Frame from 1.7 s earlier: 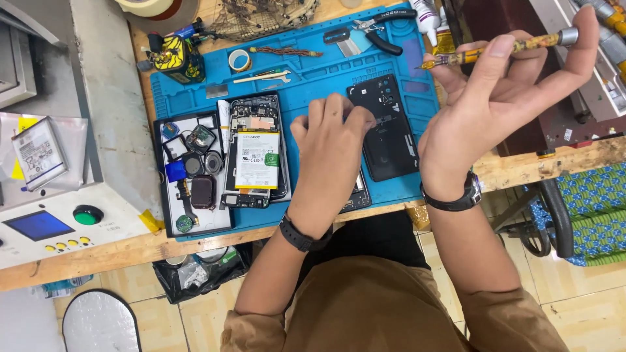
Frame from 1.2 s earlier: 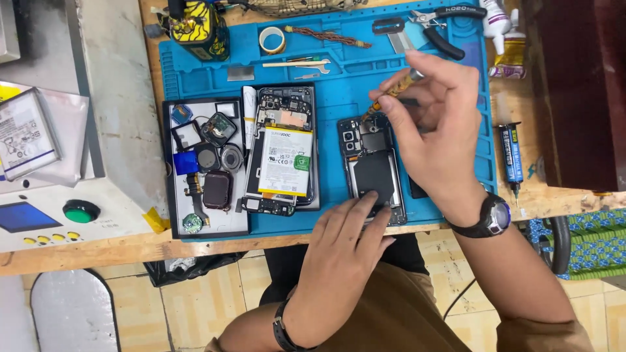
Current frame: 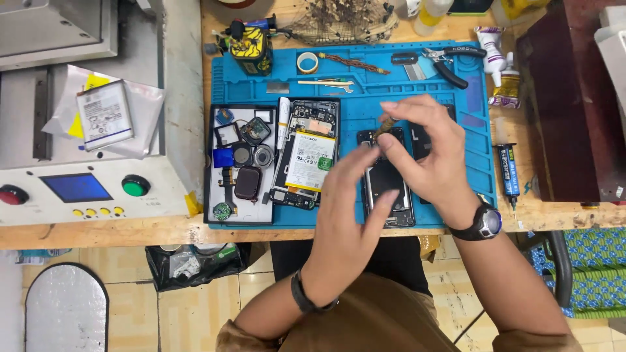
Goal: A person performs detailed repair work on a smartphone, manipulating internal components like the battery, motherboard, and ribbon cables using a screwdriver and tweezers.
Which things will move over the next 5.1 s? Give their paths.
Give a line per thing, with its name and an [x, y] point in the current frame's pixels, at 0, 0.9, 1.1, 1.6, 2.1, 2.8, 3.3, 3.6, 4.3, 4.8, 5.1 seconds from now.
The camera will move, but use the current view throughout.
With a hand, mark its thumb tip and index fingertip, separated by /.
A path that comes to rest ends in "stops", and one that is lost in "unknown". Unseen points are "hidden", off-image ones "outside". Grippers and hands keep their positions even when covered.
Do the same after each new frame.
yellow patterned precision screwdriver: [385, 124] [390, 133] [396, 132] [401, 133] [390, 125] [414, 109] [458, 101] [452, 100] [421, 108] [413, 118] [415, 119]
left hand: [392, 194]/[379, 151] [408, 167]/[352, 97] [384, 172]/[354, 121] [405, 162]/[357, 98] [343, 141]/[338, 114] [368, 143]/[362, 133] [368, 132]/[369, 143] [366, 128]/[369, 140] [384, 144]/[384, 149] [430, 165]/[426, 168] [432, 162]/[424, 161]
right hand: [381, 132]/[386, 109] [416, 141]/[396, 105] [425, 139]/[400, 107] [422, 139]/[401, 109] [380, 141]/[384, 100] [403, 121]/[426, 80] [442, 106]/[486, 67] [436, 106]/[475, 65] [405, 119]/[430, 82] [428, 107]/[416, 84] [425, 109]/[417, 84]

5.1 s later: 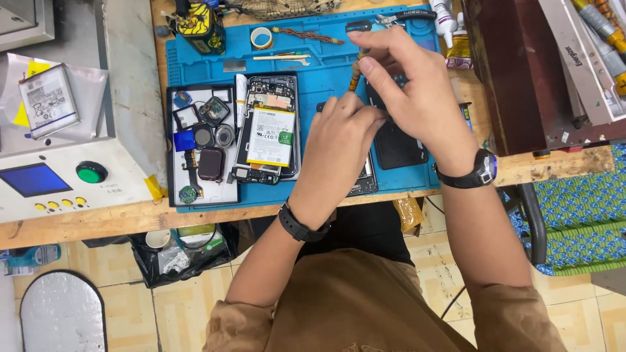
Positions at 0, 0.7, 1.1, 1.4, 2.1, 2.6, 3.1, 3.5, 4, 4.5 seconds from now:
yellow patterned precision screwdriver: [356, 74] [361, 70] [363, 62] [359, 70] [356, 72] [355, 66] [359, 68] [352, 64] [360, 70] [364, 67]
left hand: [383, 121]/[377, 122] [396, 119]/[386, 111] [339, 83]/[335, 69] [331, 78]/[341, 67] [328, 82]/[343, 61] [308, 81]/[330, 54] [307, 83]/[332, 59] [343, 99]/[352, 45] [332, 101]/[322, 31] [329, 106]/[304, 35]
right hand: [364, 64]/[353, 37] [368, 59]/[359, 39] [356, 77]/[361, 33] [349, 84]/[355, 47] [346, 86]/[356, 50] [350, 78]/[359, 39] [352, 79]/[361, 43] [352, 74]/[352, 43] [370, 73]/[352, 55] [381, 63]/[363, 50]

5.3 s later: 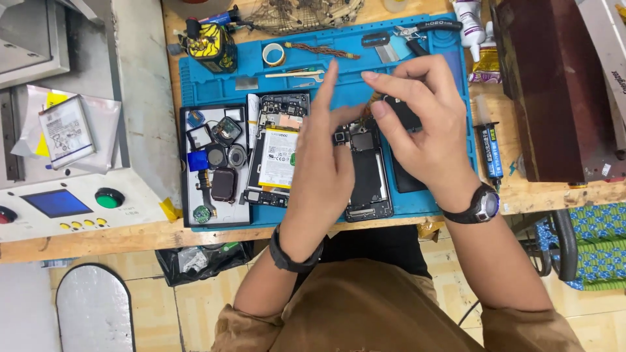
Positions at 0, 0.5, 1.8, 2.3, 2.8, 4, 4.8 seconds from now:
yellow patterned precision screwdriver: [372, 104] [373, 92] [481, 52] [416, 70] [394, 79] [396, 100] [399, 80]
left hand: [341, 140]/[333, 68] [340, 128]/[343, 112] [404, 122]/[405, 128] [341, 110]/[364, 95] [338, 105]/[355, 93] [360, 106]/[349, 61] [359, 115]/[358, 92]
right hand: [377, 100]/[369, 74] [367, 103]/[370, 66] [477, 44]/[565, 12] [403, 82]/[427, 34] [386, 92]/[395, 47] [412, 88]/[393, 66] [386, 91]/[393, 55]

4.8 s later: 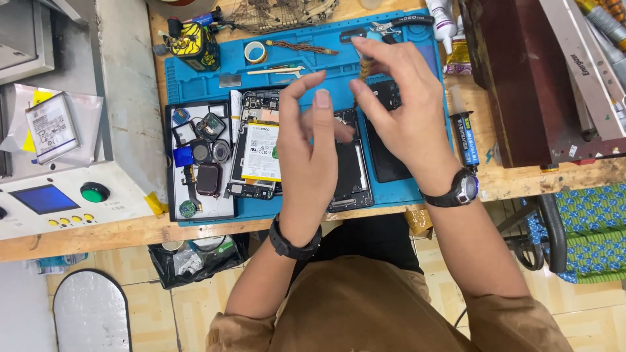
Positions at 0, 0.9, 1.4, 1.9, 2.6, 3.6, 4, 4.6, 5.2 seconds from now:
yellow patterned precision screwdriver: [364, 66] [440, 36] [323, 85] [315, 94] [307, 94] [312, 93] [295, 100] [277, 103] [288, 100]
left hand: [323, 99]/[326, 79] [402, 123]/[395, 122] [235, 129]/[252, 86] [250, 118]/[263, 85] [253, 120]/[262, 86] [254, 119]/[262, 88] [260, 118]/[272, 88] [310, 113]/[280, 68] [260, 121]/[256, 73]
right hand: [353, 79]/[356, 43] [430, 38]/[488, 3] [320, 96]/[326, 58] [309, 105]/[306, 71] [306, 101]/[303, 73] [306, 101]/[307, 74] [303, 105]/[284, 83] [292, 121]/[282, 81] [301, 118]/[290, 79]

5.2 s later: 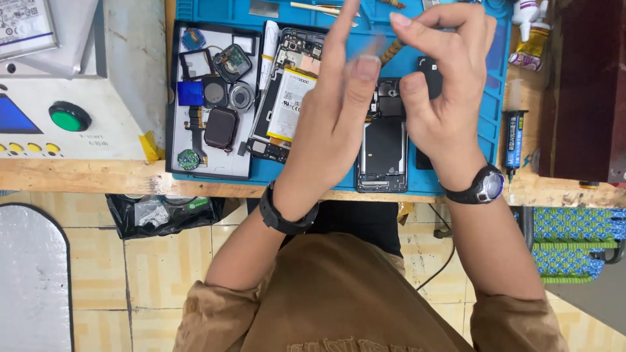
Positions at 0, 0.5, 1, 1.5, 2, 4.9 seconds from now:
yellow patterned precision screwdriver: [393, 49] [395, 54] [399, 58] [398, 48] [416, 46] hidden
left hand: [367, 68]/[351, 1] [371, 60]/outside [358, 69]/[359, 50] [344, 77]/[352, 64] [358, 77]/[353, 80] [374, 112]/[395, 113]
right hand: [416, 78]/[395, 21] [408, 71]/[401, 22] [394, 65]/[403, 36] [393, 58]/[410, 8] [404, 56]/[441, 3] [461, 207]/[461, 206]

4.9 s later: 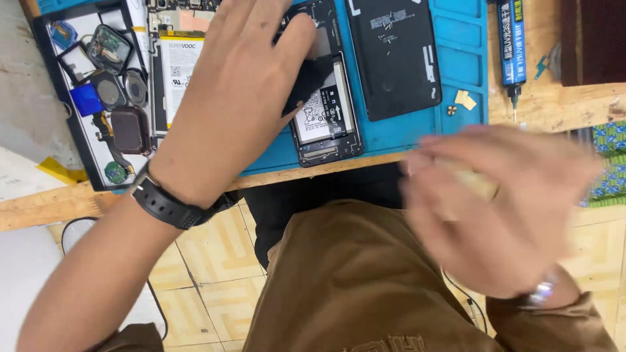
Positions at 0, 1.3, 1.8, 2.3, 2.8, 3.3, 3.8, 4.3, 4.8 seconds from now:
opened black smartphone with white battery: [318, 86] [318, 86] [318, 86] [318, 86] [318, 86] [318, 86] [308, 80] [297, 97] [306, 117]
black motherboard cover with charging coil sheet: [311, 64] hidden hidden outside stops
black phone back cover: [394, 47] [394, 47] [394, 47] [394, 47] [394, 47] [394, 47] [394, 47] [394, 47] [403, 24]
right hand: [413, 166]/[406, 168] [335, 156]/[328, 145] [330, 160]/[322, 147] [329, 165]/[333, 140] [282, 51]/[280, 54] [280, 48]/[286, 48] [351, 82]/[389, 20] [337, 94]/[385, 31] [364, 85]/[400, 4]

